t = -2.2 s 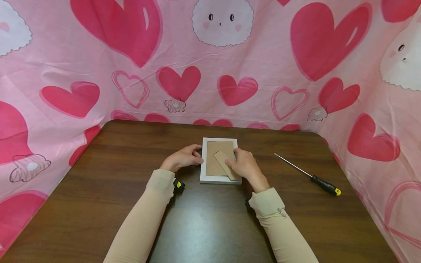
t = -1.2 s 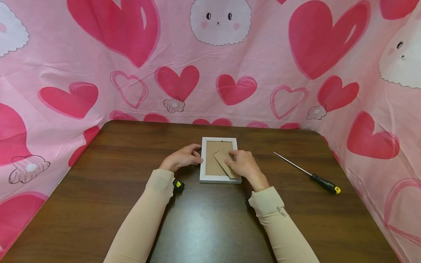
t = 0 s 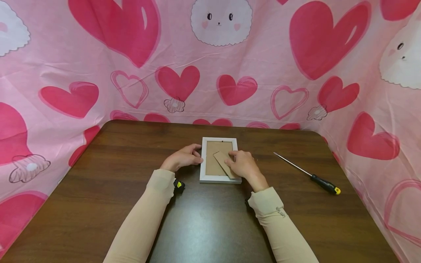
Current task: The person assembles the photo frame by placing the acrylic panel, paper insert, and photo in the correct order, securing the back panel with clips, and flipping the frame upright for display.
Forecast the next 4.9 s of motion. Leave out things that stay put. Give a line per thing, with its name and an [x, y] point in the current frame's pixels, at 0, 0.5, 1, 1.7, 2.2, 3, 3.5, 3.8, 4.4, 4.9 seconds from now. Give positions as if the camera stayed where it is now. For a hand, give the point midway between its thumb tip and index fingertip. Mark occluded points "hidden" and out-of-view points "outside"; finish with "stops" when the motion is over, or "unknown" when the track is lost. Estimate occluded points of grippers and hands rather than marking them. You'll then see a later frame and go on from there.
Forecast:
screwdriver with black and yellow handle: [307, 173] [307, 173] [307, 173] [307, 173] [307, 173] [307, 173] [307, 173] [307, 174] [306, 167] [282, 151]
right hand: [227, 157] [226, 156] [226, 157] [226, 157] [227, 157] [287, 154] [315, 177] [316, 180] [312, 172] [287, 156]

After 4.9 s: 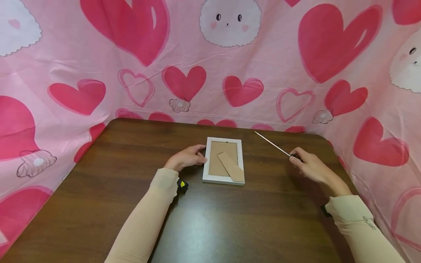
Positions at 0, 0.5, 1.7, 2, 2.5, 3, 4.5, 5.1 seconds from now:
screwdriver with black and yellow handle: [287, 154] [261, 150] [255, 152] [255, 149] [252, 146] [254, 146] [252, 150] [251, 140]
right hand: [292, 159] [268, 153] [263, 155] [264, 152] [264, 150] [264, 150] [259, 154] [260, 142]

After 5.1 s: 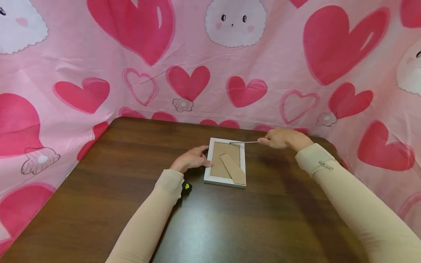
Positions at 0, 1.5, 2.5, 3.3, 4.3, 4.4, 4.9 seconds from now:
screwdriver with black and yellow handle: [256, 142] [251, 136] [249, 140] [250, 146] [248, 157] [248, 159] [248, 163]
right hand: [262, 144] [261, 136] [253, 144] [253, 151] [251, 165] [252, 168] [254, 177]

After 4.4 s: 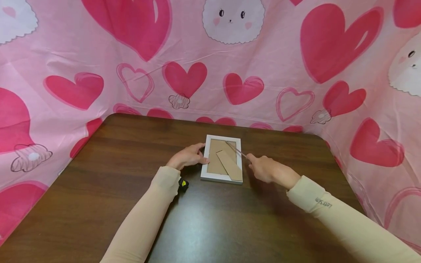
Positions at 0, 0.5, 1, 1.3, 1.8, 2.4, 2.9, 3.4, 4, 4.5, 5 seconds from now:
screwdriver with black and yellow handle: [245, 156] [245, 160] [243, 160] [243, 161] [245, 160] [254, 153] [241, 152] [236, 153] stops
right hand: [248, 165] [250, 174] [250, 172] [249, 173] [253, 172] [258, 160] [244, 156] [240, 156] stops

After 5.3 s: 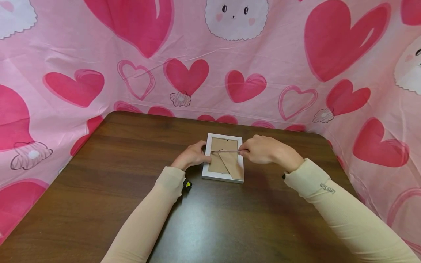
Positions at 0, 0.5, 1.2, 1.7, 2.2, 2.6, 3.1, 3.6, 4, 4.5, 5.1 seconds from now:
screwdriver with black and yellow handle: [237, 151] [234, 148] [233, 148] [226, 146] [225, 144] [231, 144] [231, 153] [229, 158] [236, 158] stops
right hand: [240, 155] [238, 153] [239, 152] [233, 149] [234, 144] [235, 148] [238, 161] [236, 168] stops

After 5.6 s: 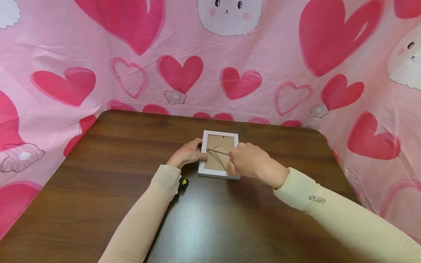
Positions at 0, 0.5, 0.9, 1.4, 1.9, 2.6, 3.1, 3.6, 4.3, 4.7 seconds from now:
screwdriver with black and yellow handle: [227, 154] [223, 151] [216, 151] [226, 151] [215, 150] [228, 155] [229, 161] [230, 161] [230, 163] [237, 158]
right hand: [233, 164] [231, 161] [226, 162] [232, 157] [230, 160] [235, 163] [236, 171] [237, 176] [235, 177] [240, 167]

